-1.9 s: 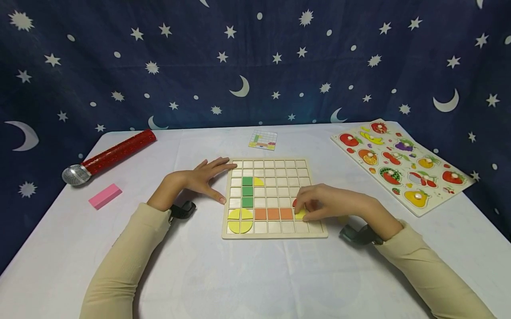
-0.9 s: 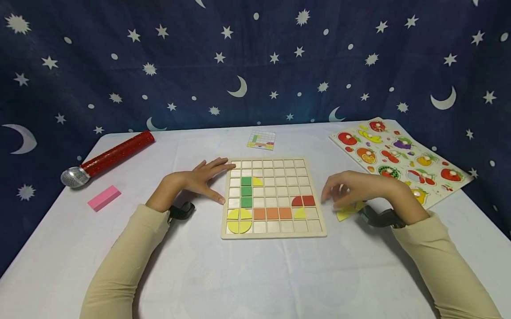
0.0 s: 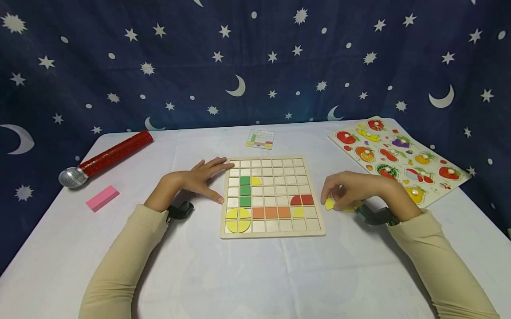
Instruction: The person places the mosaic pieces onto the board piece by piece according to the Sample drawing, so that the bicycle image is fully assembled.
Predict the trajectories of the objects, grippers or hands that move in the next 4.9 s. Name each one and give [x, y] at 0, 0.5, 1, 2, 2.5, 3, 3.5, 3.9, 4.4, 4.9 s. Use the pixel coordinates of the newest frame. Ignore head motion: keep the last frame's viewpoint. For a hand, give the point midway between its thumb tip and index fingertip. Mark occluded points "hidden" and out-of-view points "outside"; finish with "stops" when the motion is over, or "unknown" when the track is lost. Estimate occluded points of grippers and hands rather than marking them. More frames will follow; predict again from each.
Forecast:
yellow quarter-circle mosaic piece: [330, 204] [324, 197] [325, 197] [309, 211] stops
yellow quarter-circle mosaic piece: [349, 208] [349, 208] [349, 208] [349, 208] [349, 208] [349, 208] [345, 206] [340, 202] [333, 198] [331, 196]
right hand: [331, 207] [325, 201] [326, 202] [312, 216] [312, 213] [329, 204] [340, 205] [337, 203] [333, 202] [333, 199]

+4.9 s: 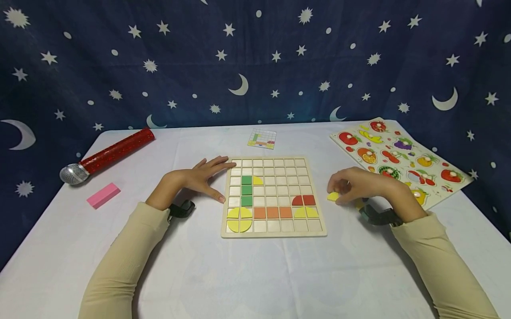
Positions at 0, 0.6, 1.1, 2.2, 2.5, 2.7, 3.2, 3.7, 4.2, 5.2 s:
yellow quarter-circle mosaic piece: [333, 197] [331, 195] [328, 197] [304, 225] stops
yellow quarter-circle mosaic piece: [359, 204] [359, 204] [359, 204] [359, 204] [359, 204] [359, 204] [359, 204] [359, 204] [359, 204] [347, 199]
right hand: [335, 200] [331, 200] [328, 203] [305, 231] [304, 230] [304, 231] [308, 221] [333, 197] [350, 198] [348, 197]

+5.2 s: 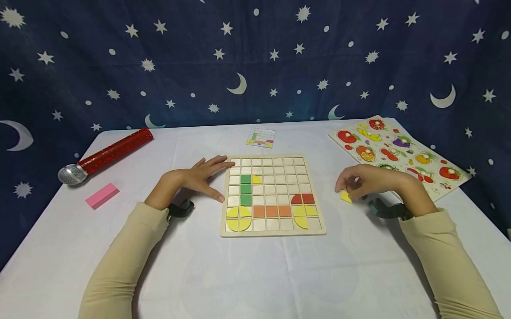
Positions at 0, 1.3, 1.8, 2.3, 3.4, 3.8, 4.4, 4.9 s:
yellow quarter-circle mosaic piece: [346, 197] [333, 195] [326, 205] [315, 219] stops
right hand: [347, 195] [335, 200] [326, 209] [315, 224] [319, 219] [335, 203] [354, 195] [361, 196]

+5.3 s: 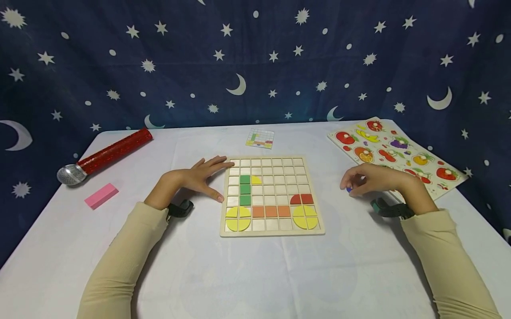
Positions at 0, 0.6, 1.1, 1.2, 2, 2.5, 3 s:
small blue mosaic piece: [350, 189] [344, 187] [337, 187] [336, 187] [307, 202] [287, 216] hidden
right hand: [350, 193] [345, 191] [338, 191] [336, 192] [306, 207] [287, 223] unknown

